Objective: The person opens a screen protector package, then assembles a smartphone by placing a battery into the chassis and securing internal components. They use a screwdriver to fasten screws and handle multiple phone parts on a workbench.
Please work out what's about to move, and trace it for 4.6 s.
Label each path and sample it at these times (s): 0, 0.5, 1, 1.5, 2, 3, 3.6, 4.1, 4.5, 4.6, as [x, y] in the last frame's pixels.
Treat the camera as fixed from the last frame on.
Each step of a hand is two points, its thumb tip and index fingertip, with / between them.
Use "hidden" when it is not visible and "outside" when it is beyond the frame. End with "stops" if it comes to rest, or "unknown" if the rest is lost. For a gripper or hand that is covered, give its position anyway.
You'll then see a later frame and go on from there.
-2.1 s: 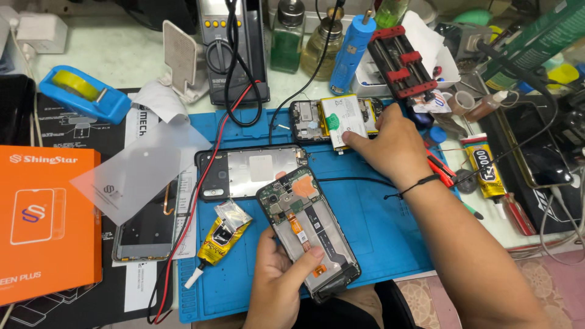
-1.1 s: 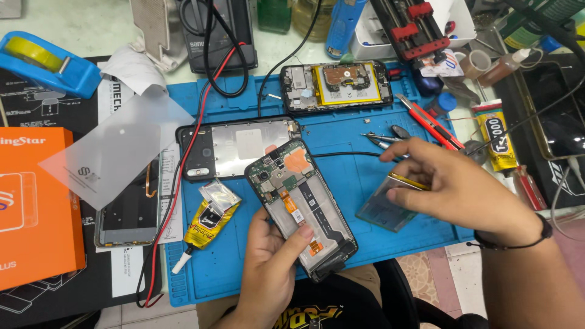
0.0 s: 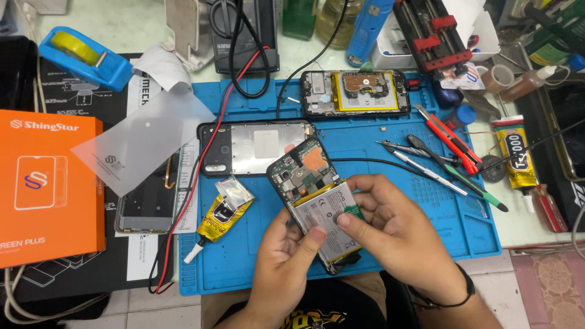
silver phone battery with green tab: [331, 222] [325, 223] [344, 253] [352, 263] [351, 251] hidden hidden hidden hidden hidden
open Vivo phone chassis with screen: [318, 205] [318, 207] [342, 235] [354, 247] [354, 237] [347, 218] [348, 220] [357, 219] [360, 221] [362, 220]
left hand: [318, 232]/[313, 199] [323, 235]/[322, 200] [333, 259]/[335, 230] [343, 273]/[347, 241] [348, 305]/[358, 230] [369, 295]/[352, 218] [369, 295]/[354, 220] [376, 296]/[362, 221] stops
right hand: [342, 220]/[340, 188] [341, 224]/[349, 194] [374, 231]/[366, 209] [379, 234]/[372, 217] [375, 216]/[365, 197] [371, 253]/[375, 235] [371, 255]/[376, 239] [381, 255]/[387, 240] [386, 253]/[391, 237] [386, 253]/[391, 238]

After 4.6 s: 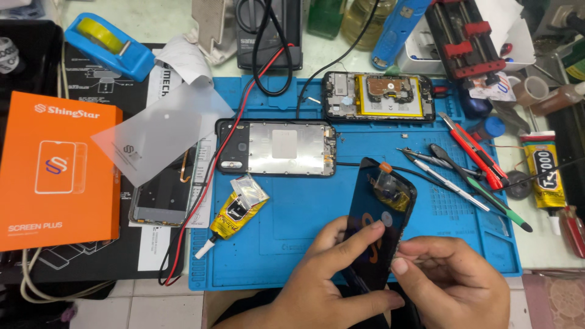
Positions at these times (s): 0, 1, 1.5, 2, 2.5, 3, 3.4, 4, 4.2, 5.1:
open Vivo phone chassis with screen: [378, 228] [368, 227] [370, 229] [374, 229] [374, 228] [386, 232] [393, 236] [448, 311] [368, 290] [320, 259]
left hand: [391, 309]/[383, 230] [387, 307]/[377, 227] [388, 309]/[378, 229] [390, 308]/[380, 228] [401, 305]/[378, 220] [367, 259]/[364, 218] [364, 258]/[372, 230] [424, 328]/[420, 269] [402, 288]/[394, 243] [161, 129]/[150, 95]
right hand: [401, 264]/[407, 248] [396, 260]/[403, 245] [396, 261]/[403, 245] [398, 260]/[404, 244] [401, 261]/[404, 228] [409, 251]/[403, 225] [400, 263]/[406, 242] [451, 279]/[416, 244] [456, 281]/[431, 248] [425, 250]/[443, 233]

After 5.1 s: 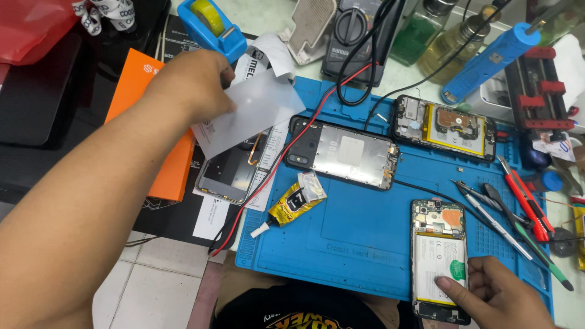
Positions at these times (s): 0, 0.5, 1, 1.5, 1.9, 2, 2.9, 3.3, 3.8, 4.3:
translucent plastic sleeve: [249, 111] [78, 85] [86, 117] hidden hidden hidden hidden hidden hidden hidden
gray phone back cover: [232, 169] [232, 169] [232, 169] [232, 169] [232, 169] [241, 151] [252, 128] [353, 252] [363, 253] [369, 252]
black motherboard cover with graphite flap: hidden [249, 117] [249, 117] [249, 117] [249, 117] [249, 117] [266, 90] [359, 206] [366, 217] [364, 222]
crumpled yellow glue tube: [294, 201] [294, 201] [294, 201] [294, 201] [294, 201] [294, 201] [290, 195] [267, 178] stops
red and black test leads: [285, 151] [285, 151] [285, 151] [285, 151] [285, 151] [285, 151] [290, 151] [285, 138] [274, 139] [274, 139]
white paper receipt: [274, 55] [274, 55] [274, 55] [274, 55] [274, 55] [274, 55] [274, 25] [267, 64] stops
left hand: [230, 112]/[227, 79] [58, 56]/[35, 11] [66, 123]/[61, 82] [73, 130]/[48, 99] [229, 206]/[204, 163] [243, 220]/[214, 175] [260, 230]/[249, 221] [246, 216]/[232, 205] [317, 291]/[303, 264] [347, 324]/[329, 254]
right hand: [444, 285]/[465, 273] [448, 284]/[476, 262] [449, 262]/[474, 243] [456, 257]/[473, 239] [286, 115]/[286, 109] [279, 104]/[276, 99] [299, 74]/[297, 69] [383, 185]/[382, 177] [391, 204]/[391, 199] [368, 234]/[373, 210]

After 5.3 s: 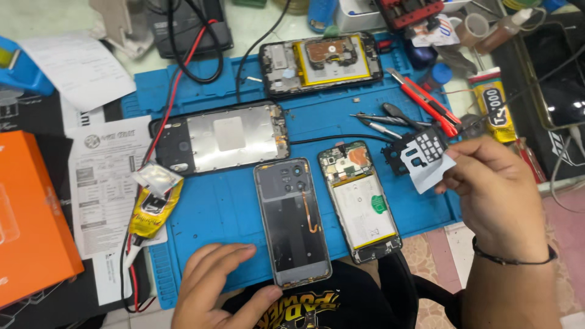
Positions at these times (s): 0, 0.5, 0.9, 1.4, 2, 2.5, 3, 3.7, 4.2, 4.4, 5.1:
gray phone back cover: [292, 223] [292, 223] [293, 223] [295, 221] [297, 222] [299, 220] [296, 221] [308, 217] [310, 217] stops
black motherboard cover with graphite flap: [420, 157] [422, 171] stops
left hand: [274, 288]/[251, 252] [279, 238]/[272, 225] [278, 229]/[265, 218] [282, 233]/[266, 219] [276, 231]/[268, 219] [281, 230]/[276, 218] [282, 229]/[278, 219] [288, 230]/[282, 226] [289, 225]/[282, 221] [288, 224]/[283, 220] [291, 228]/[286, 222]
right hand: [453, 157]/[448, 153] [359, 216]/[366, 205] [303, 214]/[315, 201] [329, 212]/[337, 195] [325, 217]/[330, 192] [327, 207]/[336, 189] [329, 208]/[338, 179] [352, 202]/[365, 185] [349, 200]/[349, 186] stops

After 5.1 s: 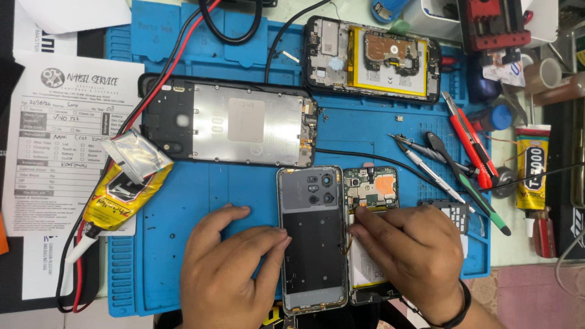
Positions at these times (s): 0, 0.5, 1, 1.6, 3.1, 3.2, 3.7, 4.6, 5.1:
black motherboard cover with graphite flap: [452, 217] [452, 217] [452, 217] hidden [440, 224] [441, 227] [386, 216] [367, 199] [374, 201]
left hand: [283, 244]/[279, 237] [288, 245]/[284, 239] [290, 245]/[288, 238] [289, 243]/[285, 236] [273, 249]/[262, 242] [257, 251]/[250, 250] [331, 278]/[332, 237] [330, 262]/[331, 205] [334, 262]/[336, 209]
right hand: [354, 227]/[362, 209] [362, 226]/[363, 207] [363, 228]/[363, 208] [360, 231]/[363, 210] [438, 240]/[466, 193] [438, 236]/[460, 200] [411, 200]/[404, 179] [380, 186]/[377, 172] [377, 183]/[386, 168]

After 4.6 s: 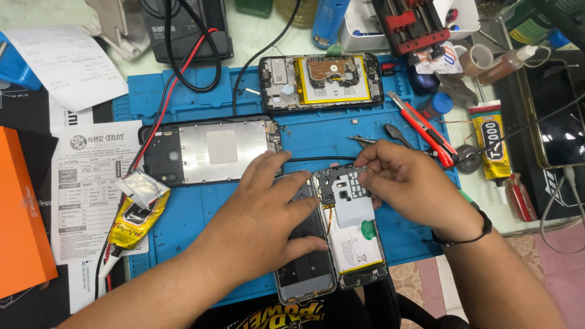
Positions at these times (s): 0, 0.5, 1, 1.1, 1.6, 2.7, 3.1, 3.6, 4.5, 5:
gray phone back cover: [301, 239] [300, 241] [301, 243] [301, 243] [302, 243] [303, 281] stops
left hand: [320, 251]/[313, 202] [323, 251]/[320, 205] [323, 260]/[314, 208] [320, 261]/[313, 209] [322, 262]/[314, 209] [359, 263]/[333, 185] [361, 266]/[326, 188] [365, 265]/[340, 186] [359, 269]/[343, 189] [349, 262]/[347, 187]
right hand: [360, 180]/[356, 168] [355, 178]/[361, 163] [353, 177]/[358, 166] [354, 178]/[358, 166] [367, 186]/[356, 173] [375, 187]/[358, 168] [374, 203]/[360, 176] [370, 197]/[354, 171] [380, 204]/[369, 186] [371, 220]/[360, 200]

